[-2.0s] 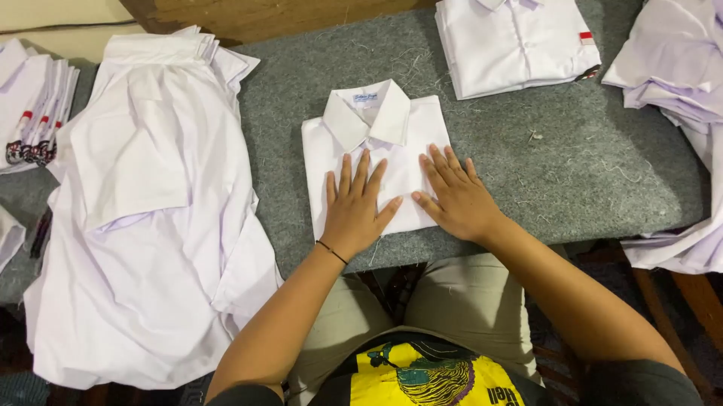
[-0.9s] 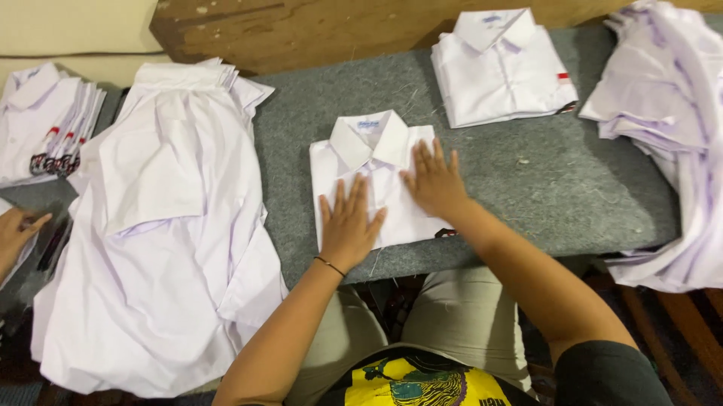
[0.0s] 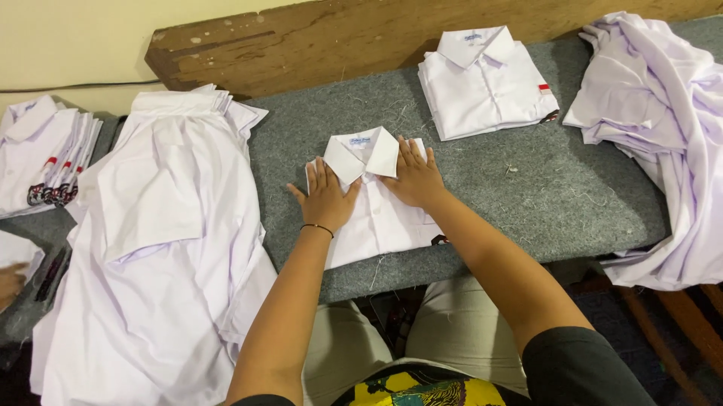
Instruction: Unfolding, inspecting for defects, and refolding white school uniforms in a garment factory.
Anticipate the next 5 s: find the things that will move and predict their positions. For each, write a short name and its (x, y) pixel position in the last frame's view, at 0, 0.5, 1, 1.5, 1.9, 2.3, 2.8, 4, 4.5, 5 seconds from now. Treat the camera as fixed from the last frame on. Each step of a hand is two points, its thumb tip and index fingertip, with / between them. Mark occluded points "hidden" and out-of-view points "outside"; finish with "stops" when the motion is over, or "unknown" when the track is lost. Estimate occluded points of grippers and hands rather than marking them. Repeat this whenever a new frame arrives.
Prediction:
folded white uniform shirt with red patch: (374, 201) (374, 201) (374, 201) (374, 201) (374, 201) (379, 196) (379, 197) (496, 70) (490, 75) (487, 77)
left hand: (357, 179)/(327, 164) (306, 188)/(281, 175) (369, 229)/(356, 200) (325, 244)/(307, 228) (310, 215)/(285, 204) (309, 196)/(290, 193) (314, 174)/(314, 177) (440, 55)/(438, 47) (438, 64)/(436, 57) (435, 70)/(433, 59)
right hand: (380, 176)/(394, 146) (420, 167)/(436, 149) (387, 233)/(387, 198) (450, 209)/(455, 194) (451, 182)/(454, 175) (434, 168)/(432, 176) (429, 165)/(428, 171) (556, 40)/(547, 33) (542, 46)/(537, 45) (540, 44)/(534, 45)

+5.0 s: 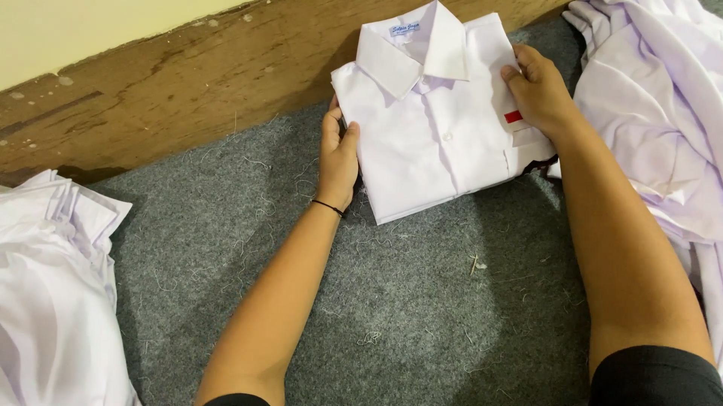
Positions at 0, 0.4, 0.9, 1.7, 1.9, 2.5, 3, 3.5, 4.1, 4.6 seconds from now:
unfolded white uniform shirt: (51, 304) (51, 304) (51, 304) (51, 304) (51, 304) (51, 304) (51, 304) (51, 304) (118, 372) outside
left hand: (354, 125)/(351, 105) (354, 128)/(331, 108) (418, 136)/(391, 97) (381, 196)/(383, 170) (377, 202)/(376, 178) (302, 270)/(305, 246) (167, 332)/(177, 310) (15, 399)/(12, 373) outside outside
right hand: (507, 66)/(498, 64) (493, 69)/(507, 38) (415, 119)/(422, 70) (437, 209)/(440, 207) (434, 209)/(438, 209) (367, 314)/(369, 308) (236, 331)/(246, 332) (155, 367)/(153, 358) outside/(19, 286) outside

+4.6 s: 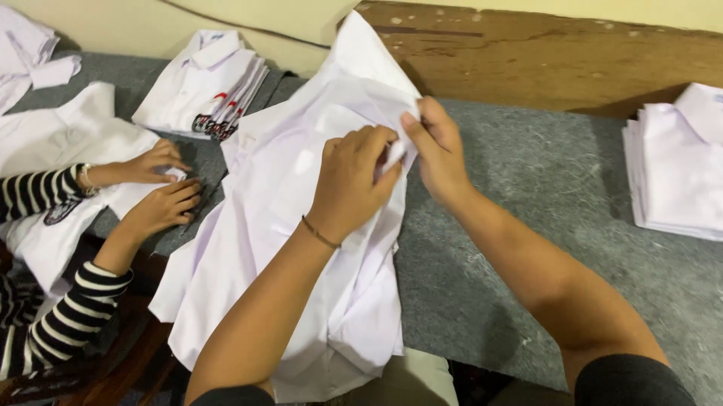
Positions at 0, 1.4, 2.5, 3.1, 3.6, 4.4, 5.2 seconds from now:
unfolded white uniform shirt: (299, 220) outside (611, 332) (615, 286) (585, 303) (593, 318) (542, 325)
left hand: (400, 165)/(394, 146) outside (476, 244)/(468, 222) (443, 221)/(430, 181) (407, 276)/(399, 256) (546, 192)/(540, 192) (343, 174)/(329, 191)
right hand: (410, 113)/(406, 124) outside (667, 286)/(683, 248) outside (663, 210)/(670, 186) outside outside

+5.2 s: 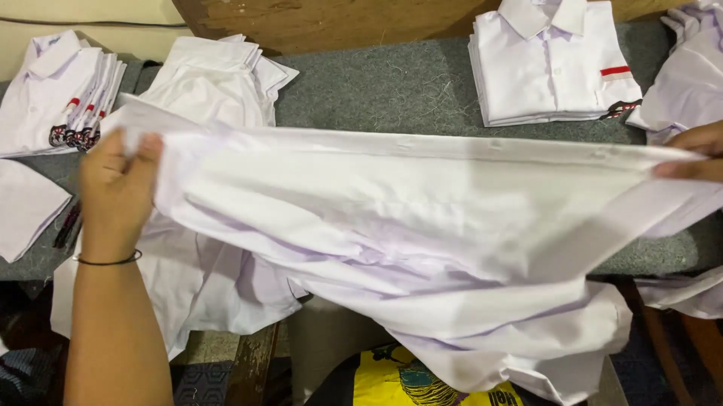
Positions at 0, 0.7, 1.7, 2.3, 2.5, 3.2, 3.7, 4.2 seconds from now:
unfolded white uniform shirt: (424, 231) (452, 230) (426, 239) (428, 245) (428, 241) (419, 233) (420, 231) (423, 220)
left hand: (154, 134)/(153, 156) (273, 181)/(255, 184) (234, 222)/(235, 206) (376, 228)/(376, 195) (379, 237)/(380, 220) (368, 226)/(367, 217) (373, 208)/(369, 188) (374, 211)/(368, 181)
right hand: (656, 171)/(648, 166) (622, 113)/(628, 113) (594, 120)/(599, 118) (419, 203)/(407, 175) (410, 191)/(402, 178) (390, 193)/(386, 179) (379, 189)/(380, 187) (384, 189)/(383, 181)

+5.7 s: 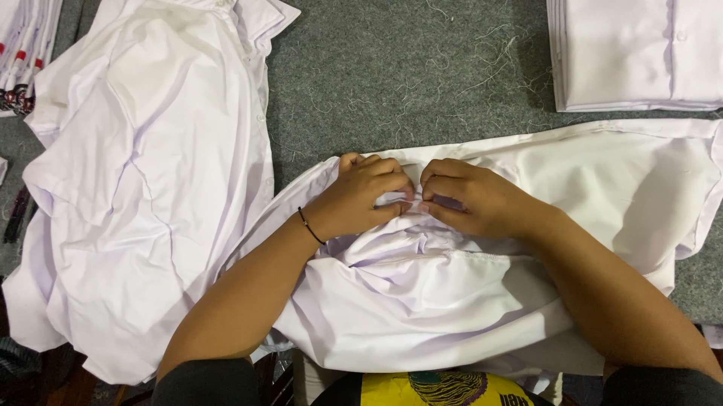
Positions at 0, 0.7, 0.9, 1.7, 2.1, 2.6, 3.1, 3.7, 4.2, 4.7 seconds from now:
unfolded white uniform shirt: (463, 257) (469, 259) (466, 262) (461, 268) (455, 270) (453, 269) (459, 270) (457, 274) (464, 267) (456, 267)
left hand: (404, 212)/(402, 199) (410, 218)/(418, 212) (415, 221)/(426, 215) (423, 214)/(415, 218) (417, 213)/(412, 201) (415, 203)/(405, 207) (416, 203)/(405, 207) (405, 178)/(401, 179) (396, 216)/(407, 184) (397, 203)/(399, 175)
right hand: (425, 207)/(432, 202) (448, 203)/(449, 205) (449, 213)/(449, 232) (460, 204)/(449, 208) (426, 208)/(425, 217) (421, 204)/(419, 211) (420, 202)/(417, 209) (410, 217)/(412, 216) (413, 199)/(407, 197) (421, 190)/(409, 192)

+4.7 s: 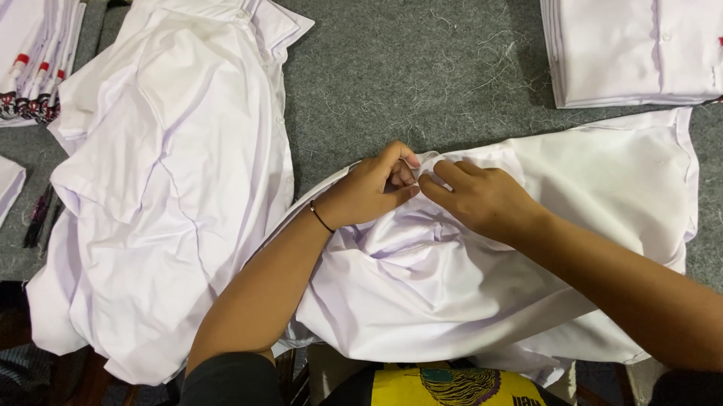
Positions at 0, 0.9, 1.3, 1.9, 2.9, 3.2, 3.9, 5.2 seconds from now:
unfolded white uniform shirt: (474, 250) (472, 251) (473, 253) (476, 251) (485, 249) (484, 242) (491, 244) (483, 227)
left hand: (415, 193)/(415, 167) (416, 193)/(407, 193) (414, 188)/(404, 189) (412, 190)/(406, 185) (360, 155)/(358, 117) (329, 170)/(322, 120) (349, 151)/(358, 101) (326, 106)/(340, 100)
right hand: (440, 178)/(428, 181) (439, 181)/(434, 185) (425, 182)/(434, 181) (477, 132)/(487, 135) (621, 144)/(627, 112) (668, 125)/(658, 113) (699, 105)/(700, 77) (431, 131)/(428, 125)

